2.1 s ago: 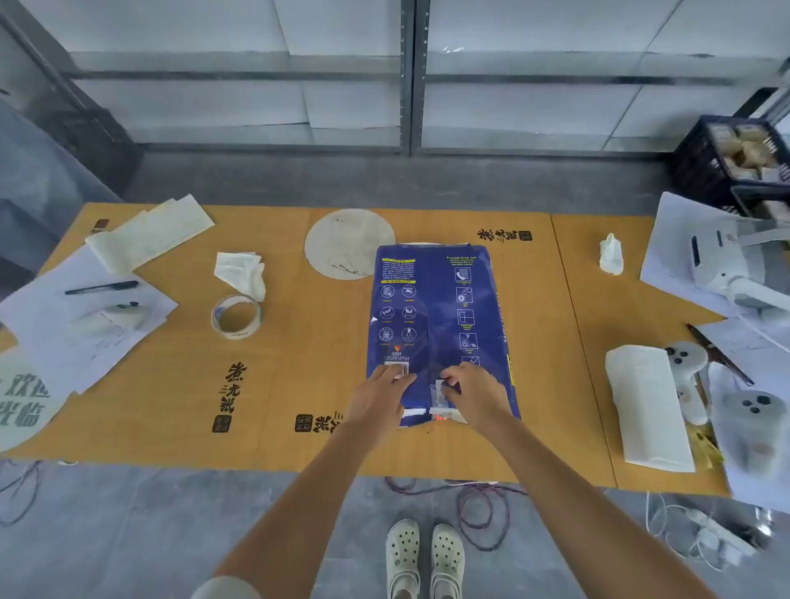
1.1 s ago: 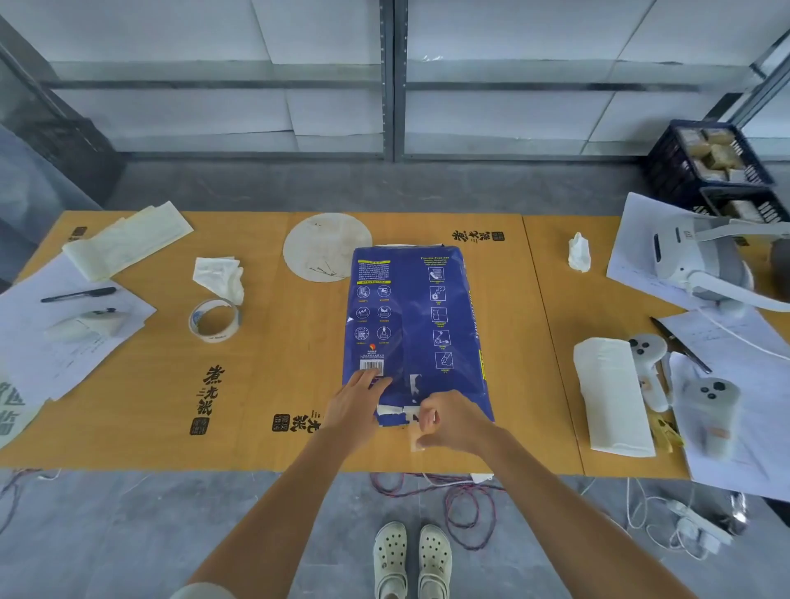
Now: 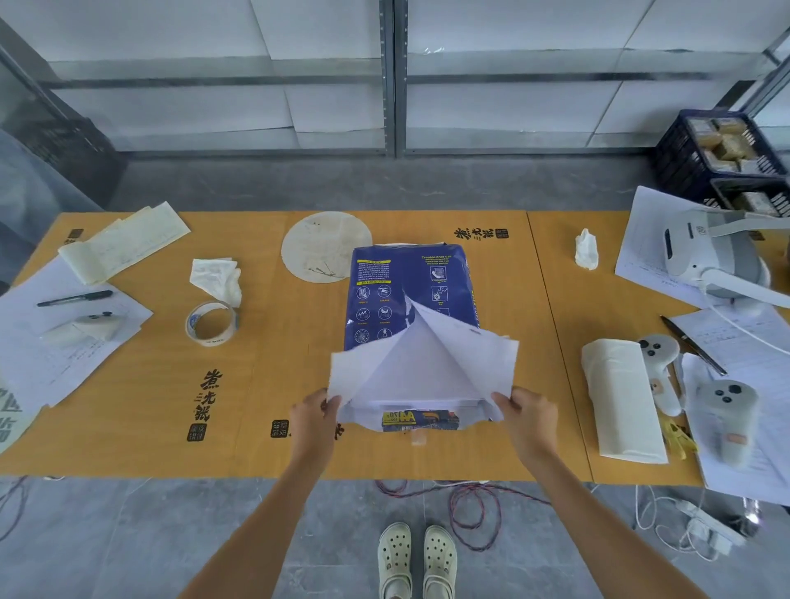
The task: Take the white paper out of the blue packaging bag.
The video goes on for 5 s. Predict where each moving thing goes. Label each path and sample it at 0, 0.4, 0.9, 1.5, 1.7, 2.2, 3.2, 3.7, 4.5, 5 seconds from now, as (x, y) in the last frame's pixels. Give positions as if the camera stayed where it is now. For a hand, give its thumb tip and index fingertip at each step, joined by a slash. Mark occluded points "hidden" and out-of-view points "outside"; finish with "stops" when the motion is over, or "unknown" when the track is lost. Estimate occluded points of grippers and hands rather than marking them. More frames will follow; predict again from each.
stack of white paper: (417, 368) (417, 368) (417, 368) (417, 368) (417, 368) (417, 368) (414, 362) (415, 371) (420, 389) (420, 407)
left hand: (333, 399)/(336, 415) (325, 391)/(329, 393) (332, 390)/(327, 391) (326, 393)/(310, 382) (332, 392)/(336, 389) (349, 402)/(351, 400) (355, 408)/(343, 401) (350, 426)/(339, 415) (357, 436)/(358, 419) (357, 460)/(352, 416)
right hand: (495, 395)/(513, 417) (507, 387)/(513, 412) (495, 387)/(501, 392) (500, 384)/(515, 391) (497, 388)/(503, 393) (485, 398)/(483, 403) (477, 397)/(492, 398) (480, 423)/(489, 416) (481, 434)/(479, 421) (477, 460)/(479, 412)

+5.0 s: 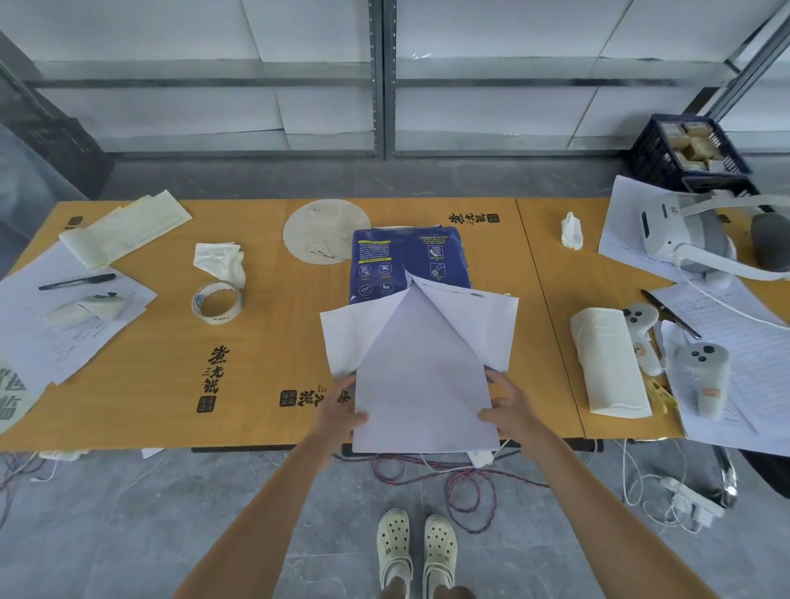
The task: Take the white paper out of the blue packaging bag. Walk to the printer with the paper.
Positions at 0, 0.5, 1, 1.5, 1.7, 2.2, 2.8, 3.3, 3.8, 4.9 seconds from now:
stack of white paper: (422, 374) (433, 455) (443, 555) (420, 591) (381, 590) (131, 569) outside outside hidden hidden
left hand: (366, 420)/(359, 381) (370, 528)/(363, 469) outside outside outside outside outside unknown
right hand: (478, 417)/(478, 376) (503, 520)/(500, 457) outside/(552, 571) outside/(503, 593) outside/(463, 594) outside/(200, 561) outside outside unknown

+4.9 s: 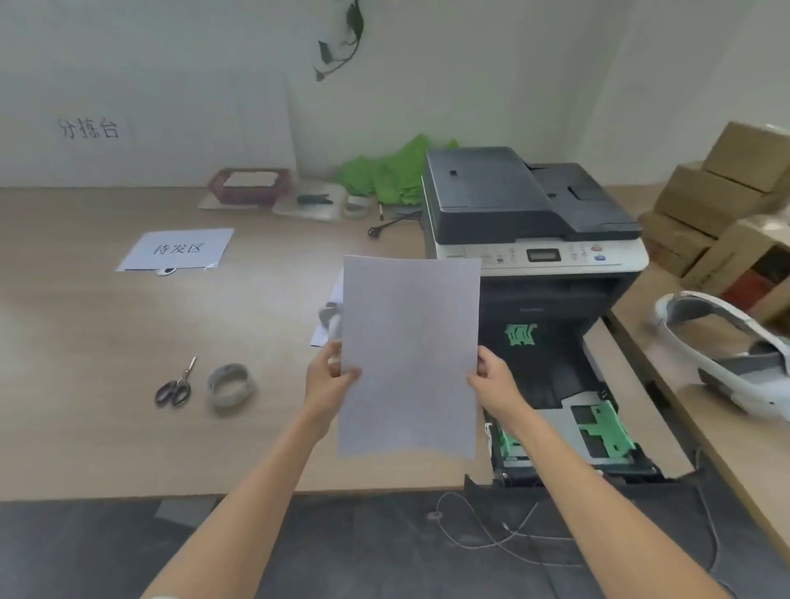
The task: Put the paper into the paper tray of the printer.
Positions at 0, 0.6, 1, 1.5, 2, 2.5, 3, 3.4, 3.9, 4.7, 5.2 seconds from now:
stack of white paper: (409, 356) (384, 347) (395, 336) (400, 335) (396, 332) (398, 344) (394, 312) (396, 299) (409, 332) (566, 344) (588, 397)
left hand: (357, 373)/(358, 349) (348, 377)/(353, 364) (330, 344)/(339, 344) (330, 324)/(335, 314) (325, 342)/(331, 332) (329, 351)/(333, 337) (361, 330)/(363, 325) (364, 310)/(367, 301) (379, 314)/(383, 304) (510, 339)/(515, 327) (537, 381)/(534, 374)
right hand: (459, 375)/(452, 355) (439, 371)/(427, 369) (442, 333)/(471, 313) (445, 310)/(437, 306) (457, 325)/(453, 315) (460, 344)/(451, 336) (458, 342)/(452, 337) (469, 344)/(467, 333) (449, 330)/(446, 325) (611, 338)/(600, 333) (627, 380)/(626, 372)

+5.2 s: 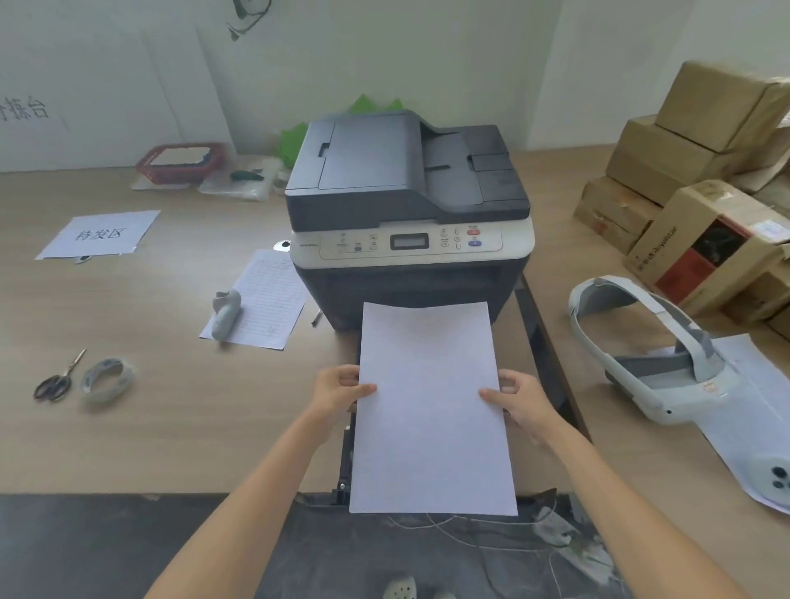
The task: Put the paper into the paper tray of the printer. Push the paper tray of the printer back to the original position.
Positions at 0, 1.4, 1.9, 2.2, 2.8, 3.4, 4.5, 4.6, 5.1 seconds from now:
left hand: (375, 386)/(376, 378) (379, 380)/(376, 374) (380, 380)/(378, 374) (378, 380)/(376, 373) (380, 382)/(374, 375) (365, 381)/(363, 370) (356, 427)/(359, 406) (350, 428)/(356, 405) (348, 438)/(354, 416)
right hand: (476, 387)/(477, 377) (462, 380)/(464, 381) (463, 386)/(471, 392) (463, 386)/(467, 383) (469, 385)/(473, 378) (478, 381)/(478, 381) (483, 435)/(484, 433) (484, 438)/(486, 429) (490, 441)/(489, 427)

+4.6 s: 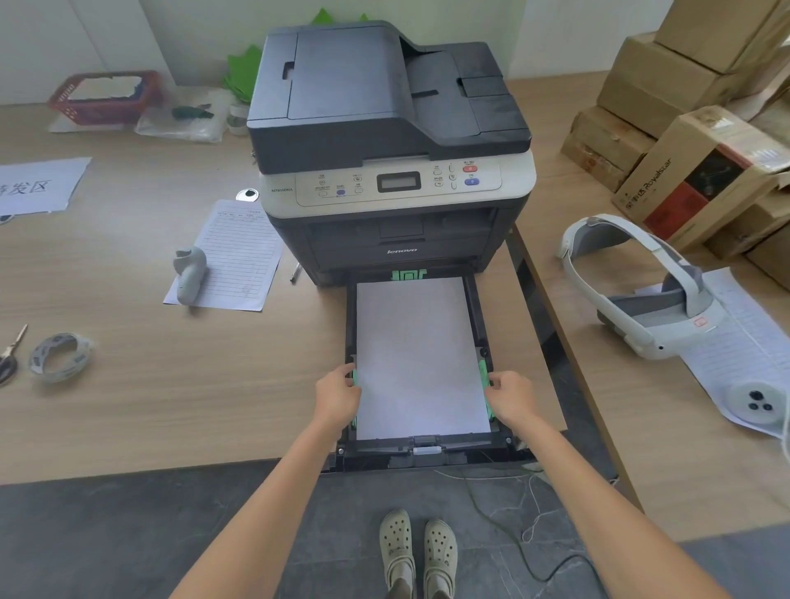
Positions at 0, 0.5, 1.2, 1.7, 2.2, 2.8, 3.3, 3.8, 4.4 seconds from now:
black printer paper tray with green guides: (420, 364) (420, 364) (420, 364) (420, 367) (421, 365) (419, 361) (418, 358) (413, 322) (410, 299)
left hand: (347, 389)/(349, 364) (344, 399)/(348, 376) (282, 437)/(301, 417) (338, 494)/(298, 448) (339, 476)/(301, 448) (336, 470)/(298, 444) (334, 472)/(299, 447) (337, 411)/(301, 392) (341, 351)/(310, 342)
right hand: (483, 387)/(483, 378) (489, 390)/(486, 376) (550, 417)/(533, 412) (523, 492)/(539, 456) (501, 465)/(534, 451) (499, 460)/(534, 441) (499, 459)/(531, 440) (487, 396)/(512, 383) (477, 335)/(494, 329)

